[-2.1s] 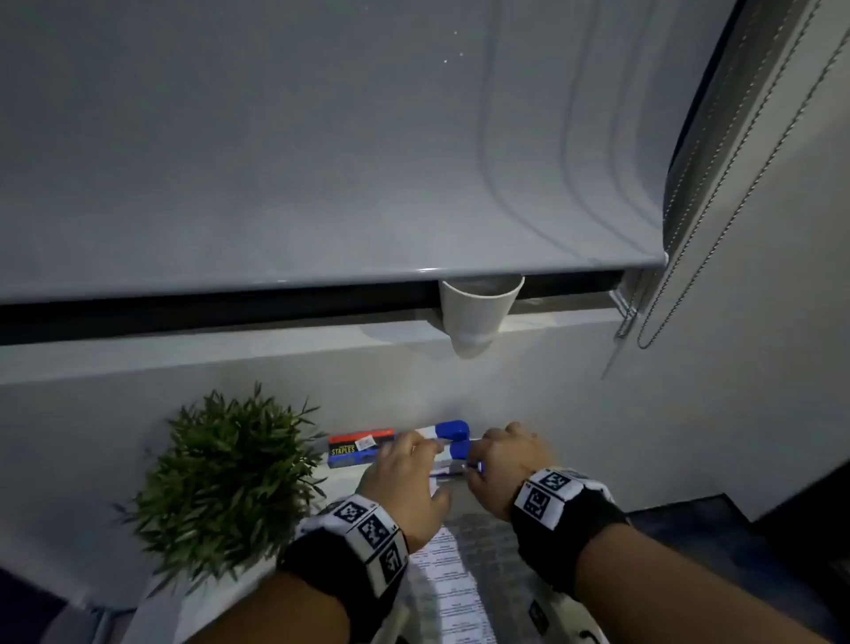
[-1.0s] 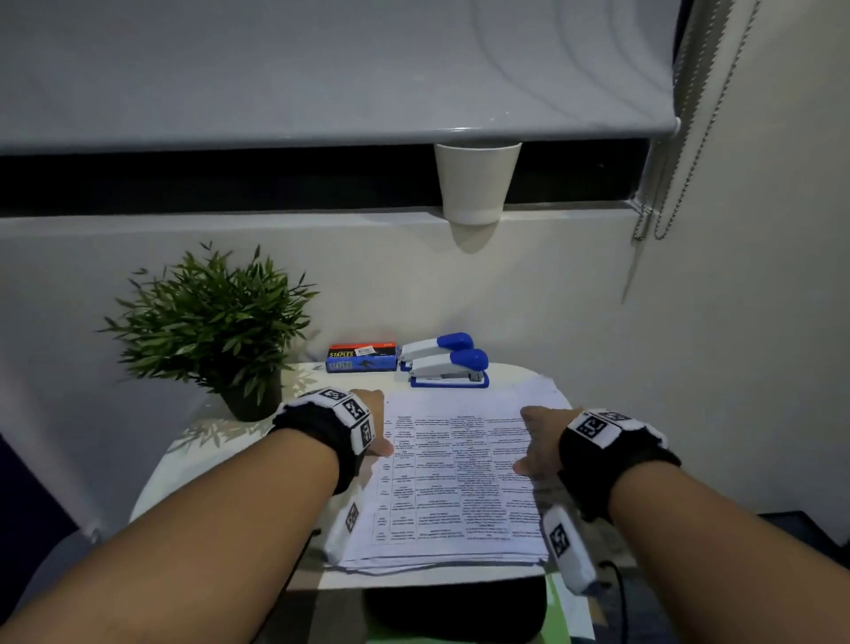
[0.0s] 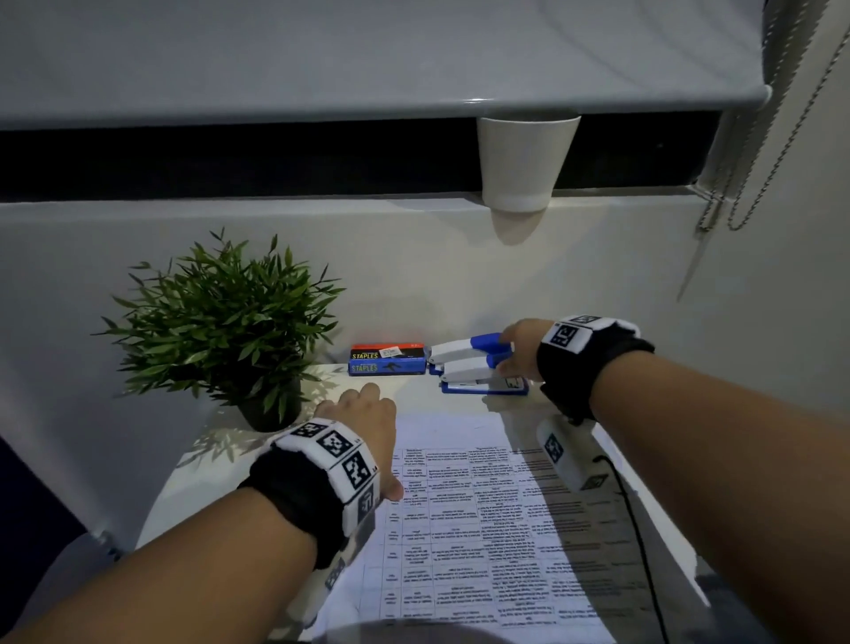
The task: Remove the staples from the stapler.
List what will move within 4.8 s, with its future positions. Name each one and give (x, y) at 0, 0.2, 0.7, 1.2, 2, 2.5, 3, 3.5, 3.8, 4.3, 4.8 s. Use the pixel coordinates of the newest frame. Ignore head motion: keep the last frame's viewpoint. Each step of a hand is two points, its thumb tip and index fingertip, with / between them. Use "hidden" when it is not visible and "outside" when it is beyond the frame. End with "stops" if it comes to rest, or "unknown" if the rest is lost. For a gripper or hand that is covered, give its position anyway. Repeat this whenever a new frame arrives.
blue and white stapler: (478, 373) (465, 376) (471, 385) (555, 330) (726, 413) (712, 429) (618, 394) (590, 404) (607, 392) (599, 396) (601, 332)
printed sheets marked H.R.: (491, 531) (491, 531) (479, 519) (487, 509) (530, 483) (560, 558) (549, 569) (530, 581) (551, 571) (548, 561) (545, 495)
stack of printed papers: hidden hidden hidden (460, 517) (460, 517) (460, 517) (460, 517) (414, 553) (429, 544) (429, 521) (448, 474)
left hand: (406, 488)/(383, 423) (404, 487)/(386, 422) (384, 425)/(392, 399) (378, 383)/(388, 369) (372, 390)/(379, 375) (403, 435)/(391, 383) (503, 415)/(492, 394) (423, 480)/(456, 487) outside/(442, 498) outside/(438, 471) (394, 579)/(431, 446)
right hand: (494, 369)/(496, 349) (473, 382)/(477, 363) (491, 392)/(489, 370) (530, 346)/(544, 328) (678, 400)/(677, 399) (686, 463)/(674, 426) (594, 423)/(577, 366) (570, 416)/(579, 385) (579, 402)/(603, 376) (577, 407)/(587, 387) (570, 344)/(593, 308)

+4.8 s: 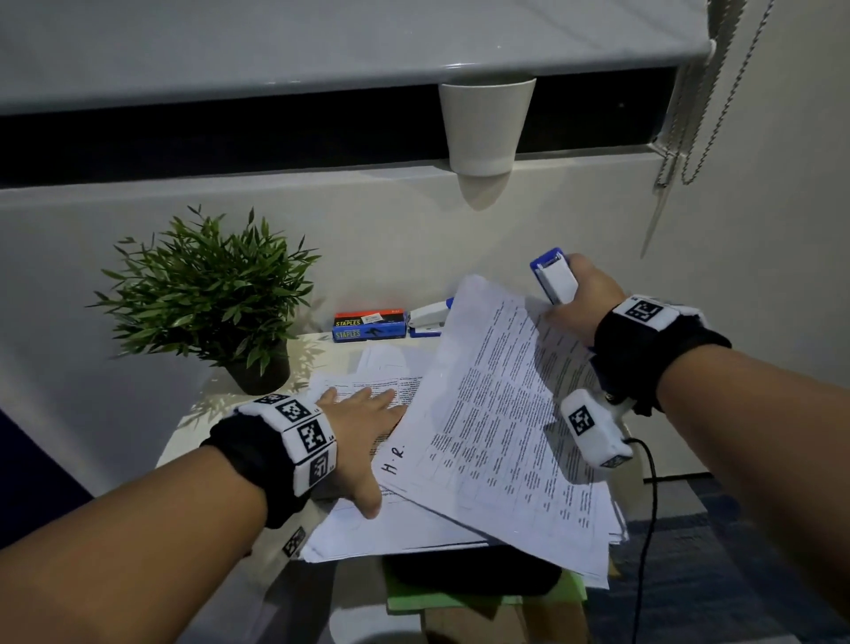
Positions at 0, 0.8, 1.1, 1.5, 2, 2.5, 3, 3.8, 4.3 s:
blue and white stapler: (559, 284) (491, 412) (491, 441) (505, 437) (478, 436) (467, 449) (457, 451) (438, 452) (434, 450)
printed sheets marked H.R.: (502, 425) (511, 509) stops
left hand: (376, 508)/(409, 397) (480, 428)/(466, 341) (469, 451)/(465, 425) (512, 444)/(507, 421) (499, 413)/(488, 384) (443, 419)/(442, 386) (406, 429)/(418, 381) (348, 450)/(352, 454) (378, 397)/(376, 397)
right hand: (531, 297)/(554, 263) (498, 415)/(472, 394) (515, 457)/(496, 411) (521, 451)/(506, 399) (516, 453)/(528, 407) (518, 455)/(526, 435) (514, 448)/(522, 448) (514, 446)/(522, 445) (516, 447)/(526, 426)

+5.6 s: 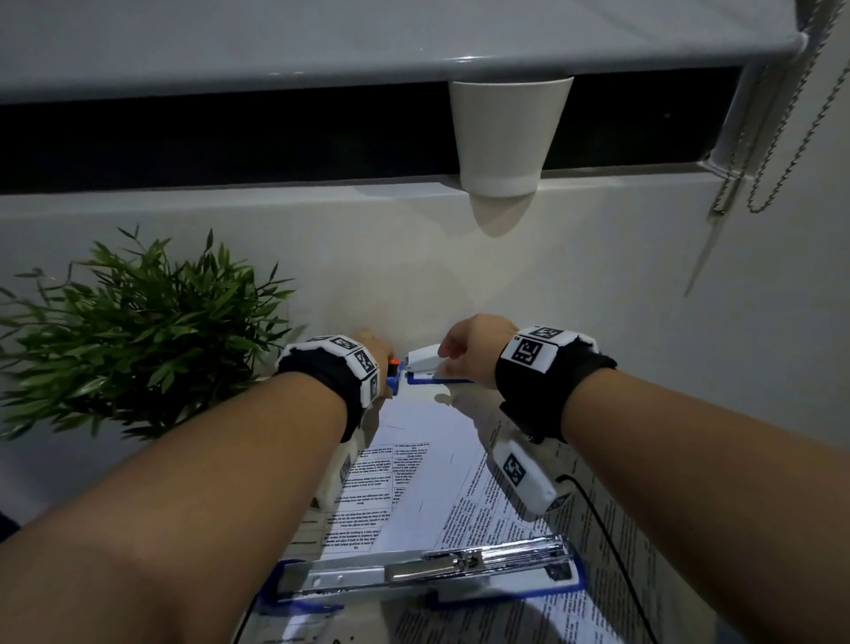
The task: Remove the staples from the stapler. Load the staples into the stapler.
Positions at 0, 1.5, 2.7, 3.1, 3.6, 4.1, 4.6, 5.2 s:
blue and white stapler: (432, 574) (432, 574) (432, 574) (432, 574) (432, 574) (432, 574) (432, 574) (493, 570)
red and blue staple box: (392, 374) (445, 368) (453, 371) (453, 366) (409, 371) (375, 381) (358, 389) (330, 401)
silver strip of staples: hidden hidden hidden hidden (476, 362) (492, 406) (514, 408) (520, 549)
left hand: (380, 401)/(379, 375) (452, 389)/(453, 350) (459, 394)/(452, 350) (458, 387)/(449, 342) (412, 392)/(407, 356) (366, 391)/(358, 382) (372, 364)/(380, 329) (484, 608)/(470, 553)
right hand: (440, 366)/(440, 350) (468, 357)/(467, 370) (459, 386)/(462, 374) (457, 378)/(451, 360) (503, 364)/(513, 372) (507, 390)/(485, 382) (525, 411)/(509, 406) (534, 545)/(531, 539)

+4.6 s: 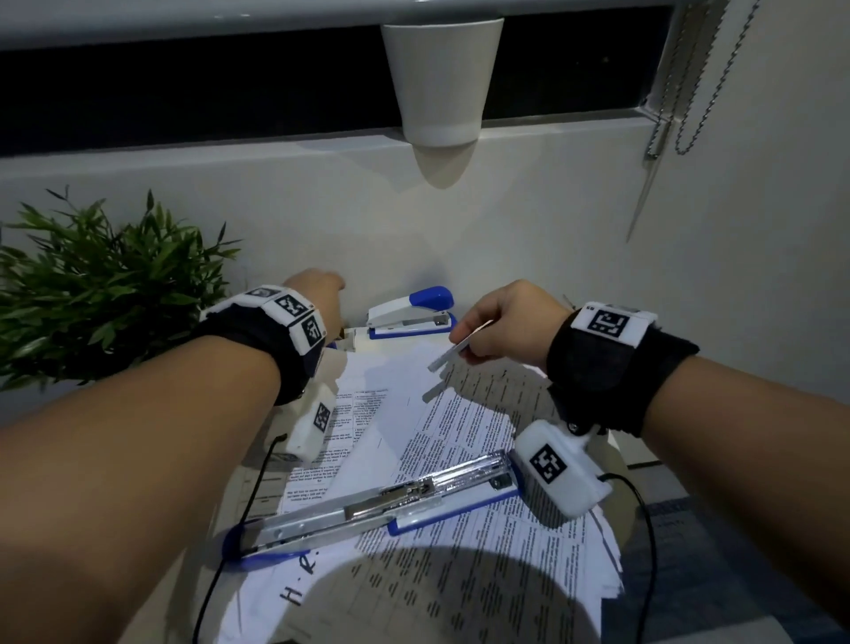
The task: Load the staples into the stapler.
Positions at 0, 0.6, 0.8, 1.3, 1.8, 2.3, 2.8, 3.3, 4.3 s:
blue and white stapler: (385, 510) (447, 496) (446, 499) (446, 502) (444, 502) (444, 502) (445, 498) (418, 497) (486, 478)
red and blue staple box: (320, 344) (287, 356) stops
silver strip of staples: (460, 347) (462, 464) (459, 471) (457, 475) (455, 475) (452, 477) (463, 475) hidden hidden
left hand: (330, 320)/(337, 286) (430, 514)/(421, 474) (426, 501)/(426, 473) (421, 501)/(422, 481) (424, 499)/(424, 475) (425, 499)/(423, 478) (422, 497)/(427, 475) (285, 539)/(281, 521) (495, 468)/(499, 427)
right hand: (470, 349)/(453, 344) (475, 461)/(471, 455) (473, 465)/(475, 462) (467, 464)/(472, 466) (469, 462)/(474, 467) (470, 465)/(456, 462) (484, 474)/(473, 463) (495, 464)/(485, 454) (543, 451)/(539, 449)

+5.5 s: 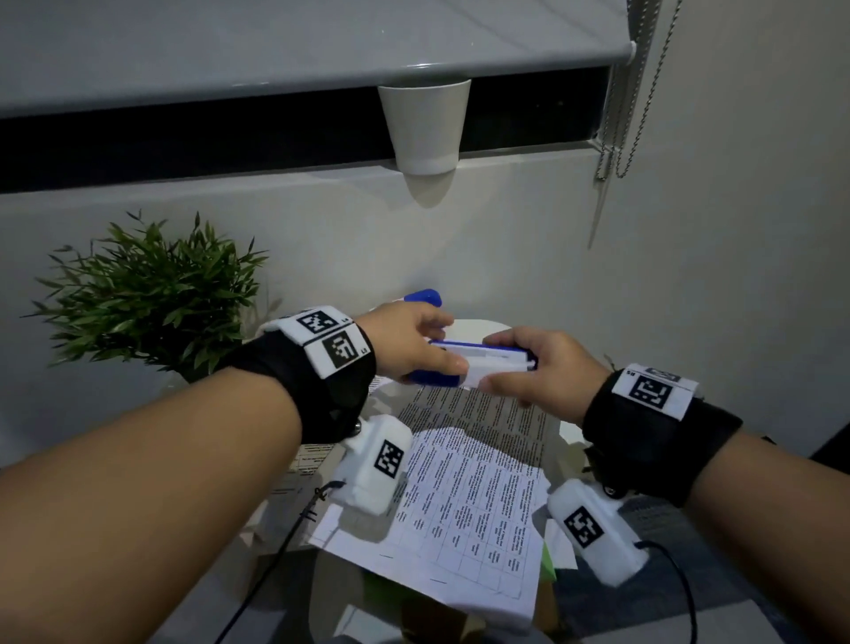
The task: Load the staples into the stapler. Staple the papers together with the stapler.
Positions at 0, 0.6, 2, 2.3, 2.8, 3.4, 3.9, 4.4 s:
blue and white stapler: (475, 363) (499, 340) (497, 402) (514, 358) (489, 265) (456, 293) (453, 299) (451, 302)
printed sheets marked H.R.: (452, 478) (452, 478) (442, 455) (438, 453) (461, 469) (450, 484) stops
left hand: (469, 362)/(453, 314) (489, 343)/(452, 337) (436, 366)/(414, 352) (417, 355)/(414, 343) (383, 377)/(395, 350) (381, 386)/(388, 358) (386, 385)/(401, 354) (393, 388)/(407, 357)
right hand: (474, 384)/(476, 344) (483, 312)/(502, 308) (486, 338)/(492, 366) (508, 304)/(493, 325) (478, 209)/(489, 233) (443, 252)/(454, 256) (444, 246)/(451, 276) (434, 247)/(441, 279)

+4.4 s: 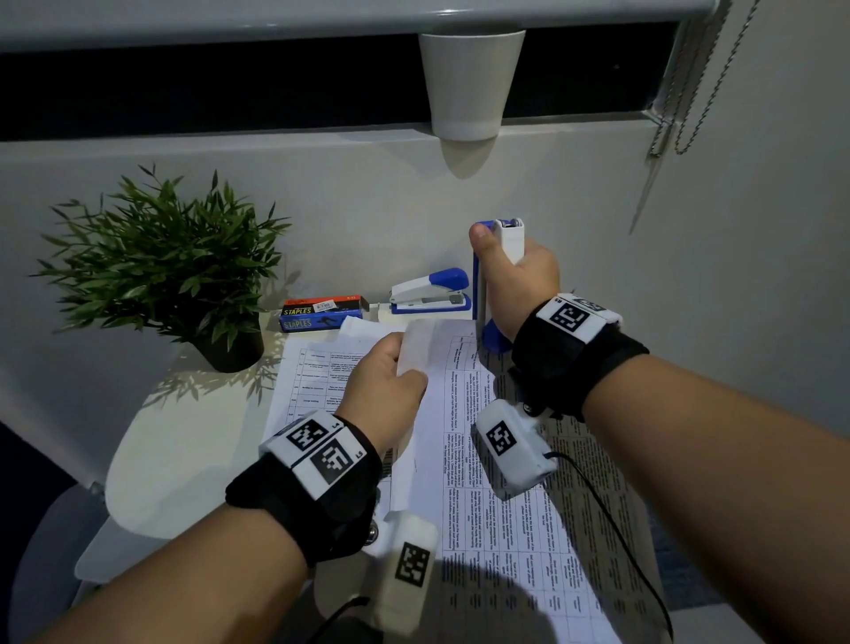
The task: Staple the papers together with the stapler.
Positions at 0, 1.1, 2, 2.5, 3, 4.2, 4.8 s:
blue and white stapler: (493, 283) (522, 286) (557, 282) (557, 284) (555, 283) (595, 292) (548, 379)
printed sheets marked H.R.: (502, 491) (500, 484) (493, 468) (494, 474) (489, 471) (446, 485) (446, 478)
left hand: (423, 374)/(440, 341) (426, 350)/(435, 323) (418, 343)/(428, 318) (418, 346)/(428, 318) (411, 345)/(423, 322) (361, 357)/(373, 337) (399, 360)/(386, 293)
right hand: (478, 221)/(484, 257) (517, 221)/(527, 268) (554, 223)/(566, 269) (548, 223)/(560, 268) (564, 226)/(559, 257) (618, 232)/(603, 259) (525, 309)/(542, 346)

